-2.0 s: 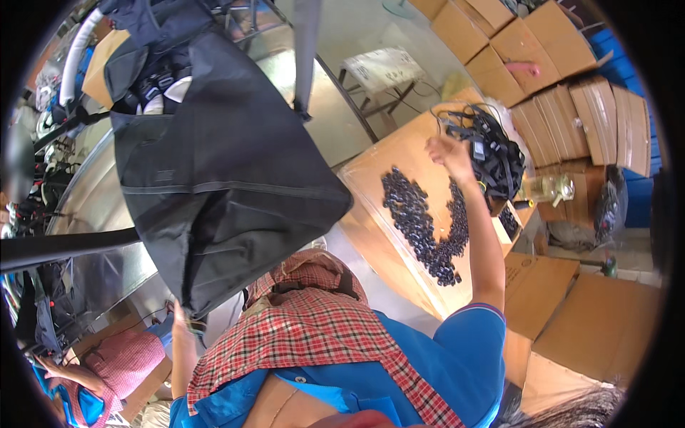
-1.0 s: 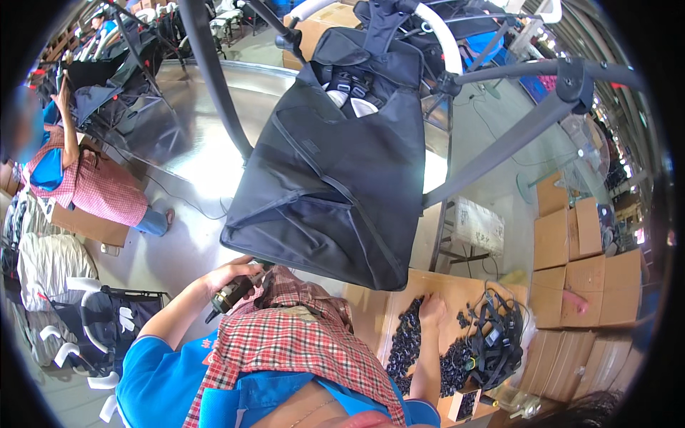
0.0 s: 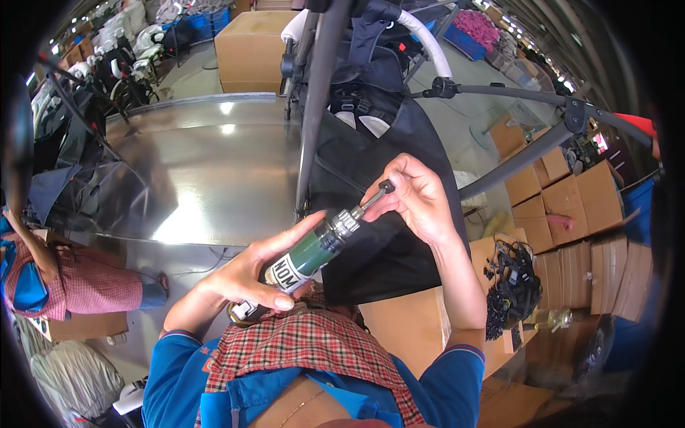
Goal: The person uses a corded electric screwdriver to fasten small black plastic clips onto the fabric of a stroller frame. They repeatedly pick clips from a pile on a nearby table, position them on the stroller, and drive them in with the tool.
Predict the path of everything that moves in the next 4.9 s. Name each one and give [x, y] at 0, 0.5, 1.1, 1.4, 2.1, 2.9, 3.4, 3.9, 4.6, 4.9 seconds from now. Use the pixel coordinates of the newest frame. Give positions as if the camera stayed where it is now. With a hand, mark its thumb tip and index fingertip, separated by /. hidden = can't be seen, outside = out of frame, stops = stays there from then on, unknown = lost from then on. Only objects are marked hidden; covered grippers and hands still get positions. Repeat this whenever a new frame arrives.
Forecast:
green corded electric screwdriver: [300, 262] [270, 236] [248, 233] [239, 237] [234, 211] [273, 151] [232, 163] [245, 166] [280, 144] [283, 145]
black stroller with white handles: [375, 155] [375, 155] [389, 159] [383, 127] [328, 79] [338, 84] [331, 83] [339, 85] [346, 90] [347, 90]
small black plastic clip: [386, 186] [347, 162] [295, 145] [287, 146] [269, 107] [338, 19] [260, 37] [276, 46] [330, 17] [334, 14]
left hand: [294, 311]/[319, 216] [224, 287]/[285, 194] [205, 285]/[258, 187] [202, 280]/[251, 188] [202, 251]/[248, 163] [284, 208]/[279, 88] [239, 211]/[237, 109] [257, 215]/[248, 116] [309, 205]/[277, 80] [315, 205]/[279, 81]
right hand: [396, 172]/[388, 181] [347, 190]/[341, 173] [414, 182]/[434, 157] [449, 127]/[450, 115] [348, 24]/outside [361, 21]/outside [340, 34]/[354, 7] [334, 17]/outside [374, 19]/outside [376, 20]/outside

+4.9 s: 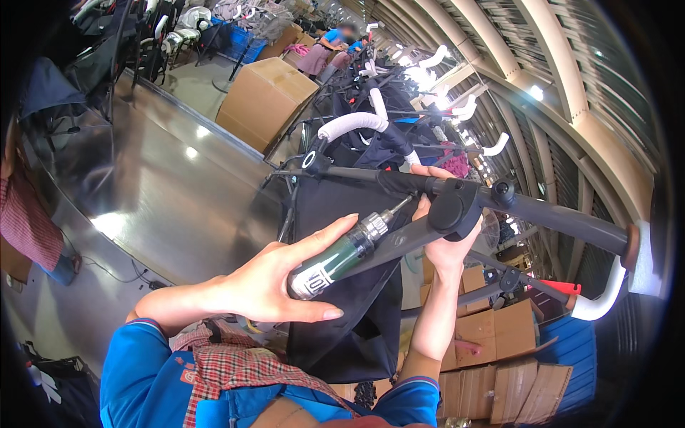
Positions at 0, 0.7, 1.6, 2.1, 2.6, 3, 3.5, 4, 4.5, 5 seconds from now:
green corded electric screwdriver: [330, 264] [330, 272] [266, 382] [381, 404] [343, 388] [296, 358] [280, 289] [303, 251] stops
black stroller with white handles: [366, 225] [365, 224] [345, 270] [345, 270] [345, 270] [345, 270] [362, 226] stops
small black plastic clip: hidden hidden hidden [426, 357] [403, 331] [380, 314] [379, 217] [381, 185] [386, 188] [380, 184]
left hand: [333, 314]/[350, 214] [340, 309]/[357, 224] [291, 367]/[280, 363] [386, 425]/[381, 379] [346, 425]/[350, 348] [284, 399]/[315, 327] [266, 345]/[300, 238] [311, 283]/[323, 208] [309, 282]/[326, 210] [311, 277]/[325, 209]
right hand: [423, 196]/[430, 170] [419, 201]/[429, 170] [370, 397]/[372, 397] [427, 359]/[428, 357] [410, 333]/[407, 328] [386, 315]/[381, 312] [418, 201]/[427, 177] [388, 184]/[388, 163] stops

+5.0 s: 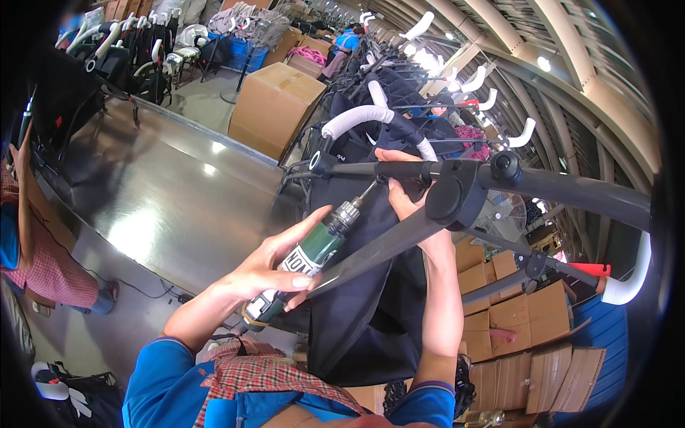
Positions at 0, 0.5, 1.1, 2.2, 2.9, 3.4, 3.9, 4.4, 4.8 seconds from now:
green corded electric screwdriver: [307, 256] [308, 260] [303, 261] [322, 264] [239, 378] [235, 337] [271, 313] [282, 300] [256, 278]
black stroller with white handles: [377, 223] [376, 225] [375, 223] [377, 226] [355, 264] [171, 157] [121, 136] stops
black stroller with white handles: hidden hidden hidden hidden [398, 144] [398, 144] [398, 144] [391, 136] [384, 174]
left hand: [312, 284]/[327, 211] [316, 291]/[325, 215] [312, 289]/[322, 215] [329, 277]/[342, 221] [239, 359]/[229, 348] [249, 335]/[235, 317] [285, 308]/[268, 307] [296, 295]/[275, 291] [277, 267]/[254, 250]
right hand: [395, 181]/[386, 155] [393, 176]/[385, 154] [385, 174]/[383, 156] [388, 181]/[385, 154] [396, 276]/[384, 270] [255, 225]/[247, 220] [418, 189]/[418, 194] [432, 184]/[419, 190] [336, 240]/[336, 233]

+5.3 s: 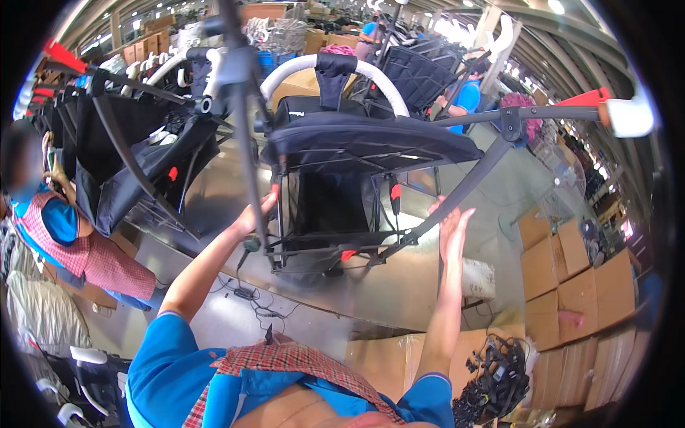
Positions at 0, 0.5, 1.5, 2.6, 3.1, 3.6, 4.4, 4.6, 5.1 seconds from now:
green corded electric screwdriver: [258, 228] [284, 223] [242, 327] [409, 407] [409, 408] [418, 408] [408, 375] [352, 355] [232, 254]
black stroller with white handles: [353, 155] [380, 200] [386, 236] [386, 236] [386, 236] [386, 236] [386, 236] [386, 236] [405, 228]
small black plastic clip: hidden hidden hidden hidden hidden hidden [477, 322] [449, 300] [305, 199]
left hand: [277, 196]/[279, 197] [311, 196]/[307, 216] [262, 313]/[261, 327] [404, 425]/[422, 395] [410, 424]/[415, 399] [420, 421]/[423, 399] [404, 408]/[426, 339] [337, 396]/[380, 305] [191, 283]/[258, 220]
right hand: [473, 209]/[441, 198] [433, 236]/[426, 238] [469, 392]/[469, 390] [444, 404]/[442, 401] [439, 405]/[434, 402] outside/[462, 427] [472, 330]/[482, 320] [449, 317]/[458, 293] [416, 249]/[443, 232]

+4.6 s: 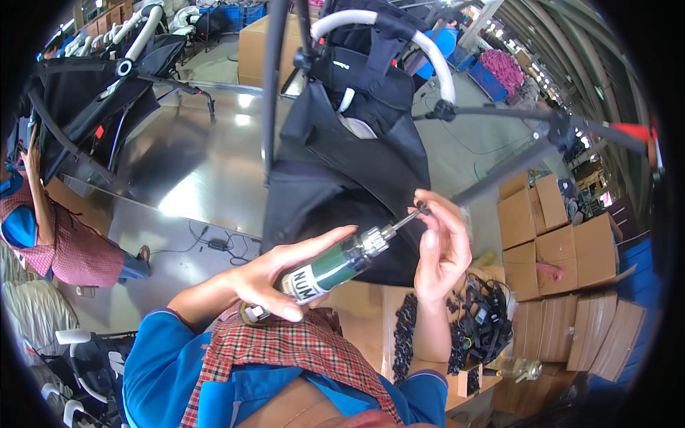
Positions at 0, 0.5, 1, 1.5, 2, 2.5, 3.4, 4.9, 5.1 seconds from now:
green corded electric screwdriver: [319, 275] [188, 177] [195, 159] [201, 140] [209, 132] [243, 98] [244, 86] [416, 371] [420, 373]
black stroller with white handles: [353, 150] [374, 158] [377, 151] [324, 77] [311, 68] [335, 78] [352, 86] [358, 148] [358, 148]
small black plastic clip: [423, 209] [263, 113] [264, 88] [259, 69] [269, 53] [311, 9] outside hidden hidden
left hand: [305, 323]/[347, 220] [147, 212]/[216, 143] [158, 183]/[227, 126] [163, 157]/[230, 114] [173, 152]/[241, 105] [230, 130]/[272, 61] [204, 88]/[291, 69] [423, 385]/[421, 362] [422, 390]/[426, 365]
right hand: [424, 228]/[432, 200] [386, 177]/[415, 163] [395, 172]/[402, 163] [341, 0]/outside [313, 17]/outside [343, 15]/outside [351, 12]/outside [433, 378]/[439, 381] [441, 376]/[447, 367]

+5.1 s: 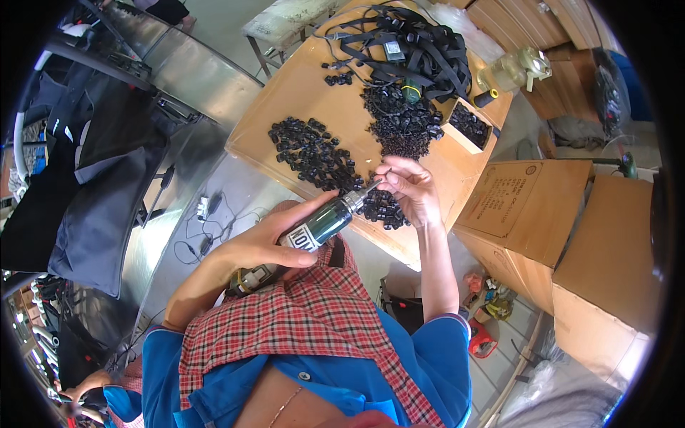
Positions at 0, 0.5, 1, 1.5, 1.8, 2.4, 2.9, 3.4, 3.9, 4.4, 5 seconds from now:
green corded electric screwdriver: [310, 230] [311, 231] [310, 236] [307, 239] [297, 234] [267, 238] [144, 288] [76, 336] [49, 308] [42, 281] [40, 275]
black stroller with white handles: [86, 166] [86, 166] [86, 166] [86, 166] [86, 166] [86, 166] [86, 166] [86, 166] [59, 137] [64, 131] [66, 130]
small black plastic clip: hidden hidden hidden hidden hidden hidden [170, 98] [27, 267] hidden hidden hidden
left hand: [316, 264]/[333, 197] [318, 266]/[332, 192] [314, 266]/[334, 201] [310, 267]/[330, 202] [297, 264]/[317, 191] [262, 271]/[291, 188] [156, 339]/[141, 215] [92, 369]/[59, 294] [58, 334]/[36, 274] [42, 297]/[28, 246] [39, 290]/[27, 243]
right hand: [393, 176]/[389, 158] [381, 183]/[383, 175] [381, 192]/[380, 186] [385, 179]/[382, 183] [435, 133]/[438, 142] [425, 129]/[432, 131] [182, 109]/[156, 88] [32, 260]/[19, 271] unknown

